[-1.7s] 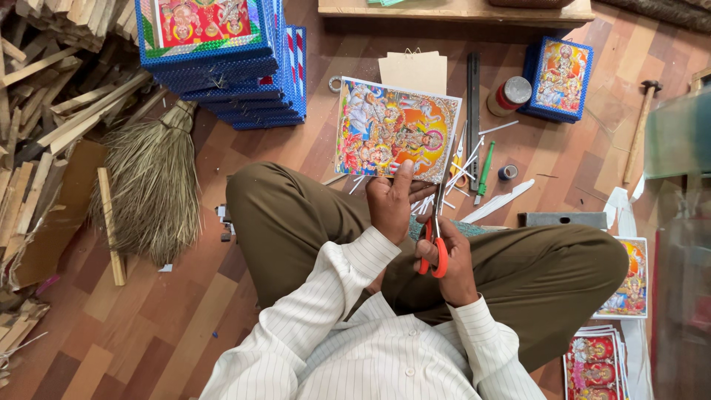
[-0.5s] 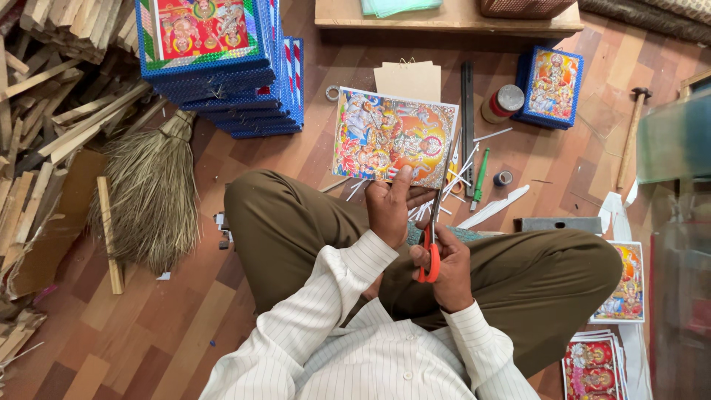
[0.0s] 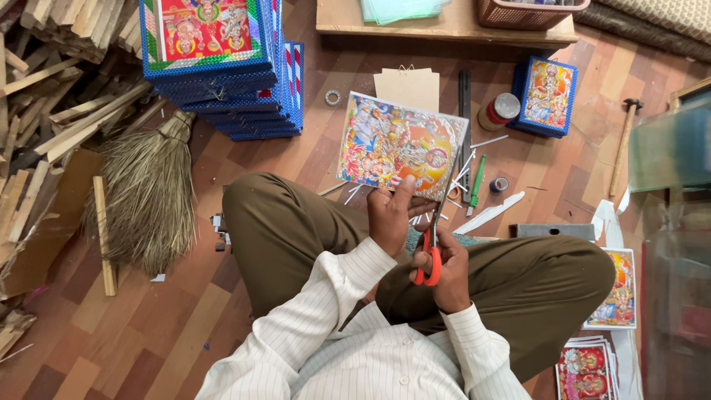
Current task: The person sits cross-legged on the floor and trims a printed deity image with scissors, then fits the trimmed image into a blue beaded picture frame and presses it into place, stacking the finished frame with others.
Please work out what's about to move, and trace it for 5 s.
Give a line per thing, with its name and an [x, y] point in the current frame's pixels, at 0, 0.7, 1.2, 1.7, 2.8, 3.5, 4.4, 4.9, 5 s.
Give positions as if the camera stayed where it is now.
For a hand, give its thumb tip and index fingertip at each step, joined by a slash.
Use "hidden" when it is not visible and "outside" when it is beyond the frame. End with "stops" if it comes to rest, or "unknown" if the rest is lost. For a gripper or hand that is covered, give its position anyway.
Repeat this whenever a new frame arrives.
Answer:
colorful deity print: [402, 147] [410, 159] [409, 160] [408, 165] [428, 166] [408, 112] [409, 122] stops
orange-handled scissors: [434, 224] [444, 231] [442, 231] [442, 231] [490, 189] [431, 226] stops
left hand: [408, 177]/[422, 182] [415, 190]/[432, 192] [414, 191]/[429, 195] [414, 196]/[426, 195] [394, 189]/[404, 186] [404, 160]/[405, 145] [406, 167]/[408, 152] stops
right hand: [417, 252]/[418, 229] [428, 240]/[428, 221] [424, 240]/[427, 221] [425, 240]/[428, 221] [452, 209]/[469, 187] [423, 264]/[411, 238] [414, 256]/[414, 232] stops

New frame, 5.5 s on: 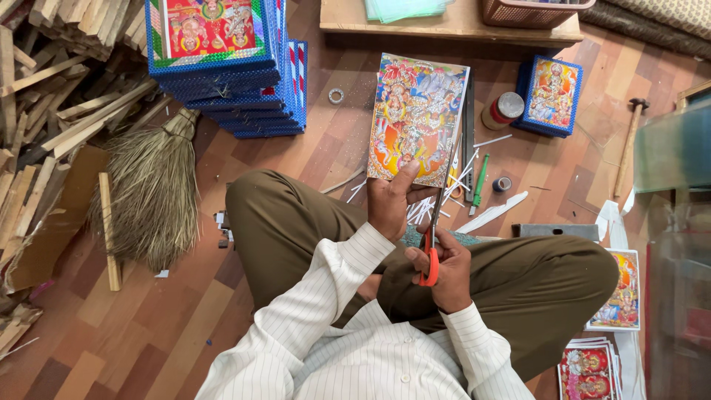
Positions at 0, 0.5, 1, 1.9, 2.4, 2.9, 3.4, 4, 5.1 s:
colorful deity print: [417, 120] [431, 130] [433, 141] [436, 144] [439, 156] [441, 158] [441, 163] [442, 168] [433, 191]
orange-handled scissors: [433, 224] [442, 222] [444, 225] [445, 227] [448, 235] [447, 238] [444, 241] [445, 244] hidden
left hand: [413, 163]/[416, 149] [422, 175]/[428, 164] [424, 184]/[428, 169] [426, 187]/[430, 172] [427, 197]/[433, 187] [427, 199]/[434, 192] [426, 205]/[431, 197] [423, 210]/[430, 200] [398, 200]/[403, 188]
right hand: [409, 251]/[418, 230] [426, 245]/[425, 221] [428, 238]/[429, 221] [425, 239]/[430, 221] [435, 231]/[437, 209] [435, 232]/[438, 208] [434, 229]/[440, 206] [439, 228]/[440, 208] [575, 337]/[585, 327]

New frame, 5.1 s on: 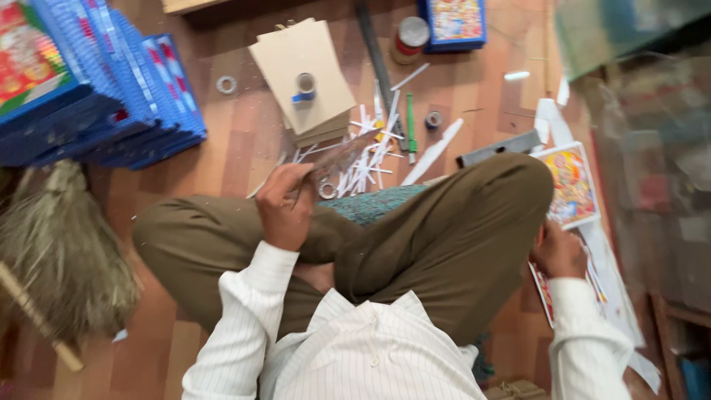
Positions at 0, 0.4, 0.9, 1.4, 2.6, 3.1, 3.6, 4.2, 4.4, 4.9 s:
colorful deity print: [342, 156] [334, 129] [347, 144] [369, 153] [418, 78] [413, 67] [407, 38] [419, 59] [410, 40] [366, 56]
orange-handled scissors: hidden hidden [486, 109] [477, 107] [448, 75] stops
roll of shiny blue tape: [304, 86] [304, 86] [304, 86] [304, 86] [314, 70] [275, 116] [244, 152] stops
left hand: [310, 177]/[309, 164] [303, 142]/[296, 129] [325, 137]/[314, 124] [346, 139]/[341, 130] [313, 81]/[306, 67] [247, 133]/[224, 111] [383, 60]/[377, 58] [386, 64]/[383, 64] [385, 66]/[382, 65] [353, 60]/[344, 64]
right hand: [540, 241]/[547, 228] [487, 190]/[492, 182] [465, 137]/[490, 106] [472, 126]/[483, 110] [439, 82]/[441, 78] [442, 76]/[440, 70] [441, 75]/[453, 74] [435, 78]/[449, 89] [432, 81]/[438, 89] [446, 72]/[450, 84]

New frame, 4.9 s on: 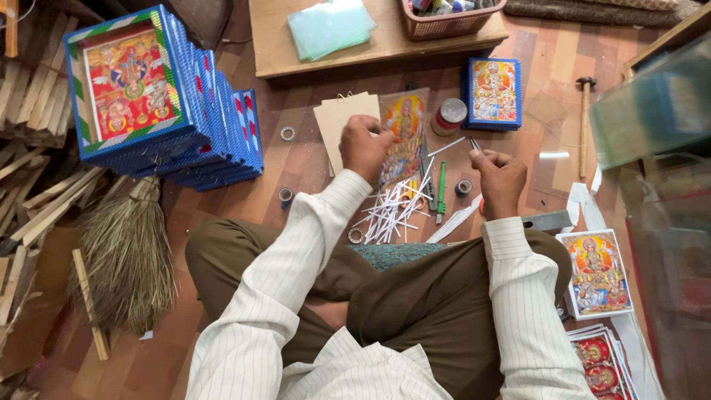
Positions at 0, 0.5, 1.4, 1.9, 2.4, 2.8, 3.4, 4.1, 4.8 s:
colorful deity print: [402, 133] [357, 133] [359, 134] [359, 136] [358, 136] [357, 135] stops
left hand: [391, 135]/[383, 138] [339, 126]/[316, 111] [345, 181]/[341, 161] [346, 181]/[338, 164] [346, 181]/[337, 165] [344, 178]/[333, 156] [343, 178]/[336, 160] [327, 82]/[314, 52] [310, 58]/[312, 48]
right hand: [473, 153]/[476, 163] [390, 180]/[401, 141] [379, 176]/[381, 154] [379, 177]/[382, 155] [379, 176]/[383, 154] [379, 175]/[383, 151] [380, 174]/[382, 153] [385, 146]/[396, 129] [389, 143]/[395, 131]

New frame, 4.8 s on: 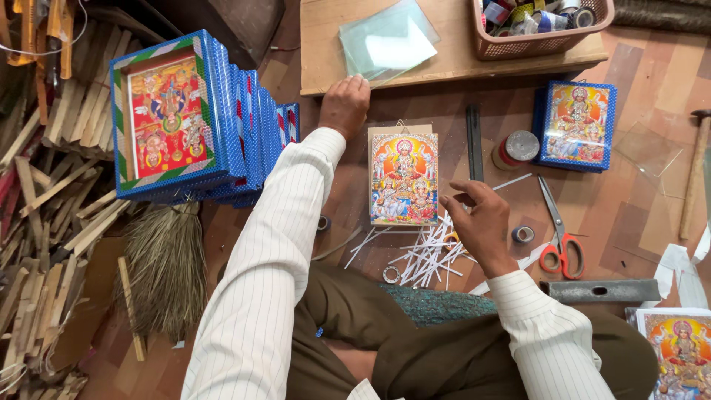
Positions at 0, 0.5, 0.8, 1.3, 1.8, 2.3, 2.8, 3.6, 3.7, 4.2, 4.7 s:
clear glass pane: [383, 50] [401, 114] [428, 155] [404, 177] [400, 282] [371, 286] [351, 285] [364, 259] [376, 262] [422, 189] [403, 178]
left hand: [362, 87]/[366, 76] [350, 106]/[353, 103] [379, 190]/[384, 181] [408, 191]/[379, 147] [370, 238]/[442, 217] [345, 237]/[406, 217] [316, 237]/[379, 209] [293, 220]/[386, 211] [313, 223]/[409, 214] [394, 274]/[356, 210] [385, 227]/[381, 201]
right hand: [444, 198]/[453, 184] [454, 191]/[456, 176] [454, 202]/[449, 186] [434, 238]/[433, 215] [359, 317]/[409, 241] [334, 399]/[366, 297] outside/[328, 327] [442, 325]/[435, 304] [448, 322]/[433, 300] [456, 257]/[463, 231] [431, 215]/[442, 193]

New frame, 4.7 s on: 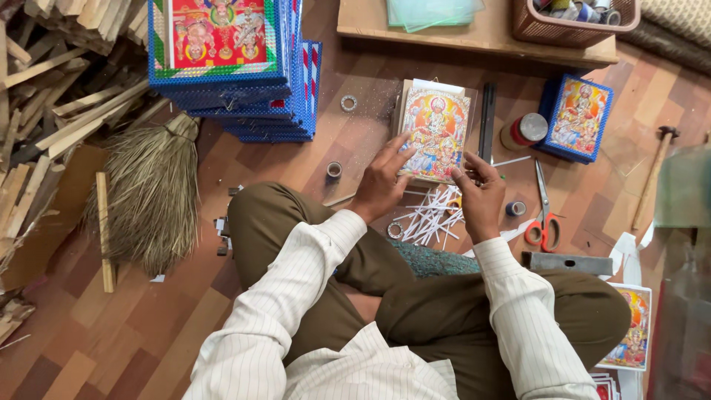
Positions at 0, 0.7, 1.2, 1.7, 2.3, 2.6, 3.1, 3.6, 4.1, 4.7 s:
roll of shiny blue tape: [333, 171] [333, 171] [333, 171] [333, 171] [333, 171] [333, 171] [333, 171] [361, 185] [398, 203] [409, 215]
clear glass pane: [437, 131] [432, 137] [433, 136] [431, 137] [426, 139] stops
left hand: [410, 176]/[414, 149] [403, 184]/[402, 151] [405, 178]/[402, 154] [403, 180]/[398, 141] [400, 185]/[400, 162] [399, 183]/[398, 163] [400, 185]/[395, 161] [346, 167]/[341, 162] [393, 203]/[394, 192] [415, 228]/[404, 219]
right hand: [453, 171]/[466, 153] [435, 187]/[456, 160] [437, 183]/[452, 159] [436, 188]/[459, 160] [440, 191]/[451, 171] [444, 187]/[450, 171] [444, 186]/[449, 171] [472, 193]/[488, 178] [437, 228]/[426, 213] [425, 220]/[424, 215]

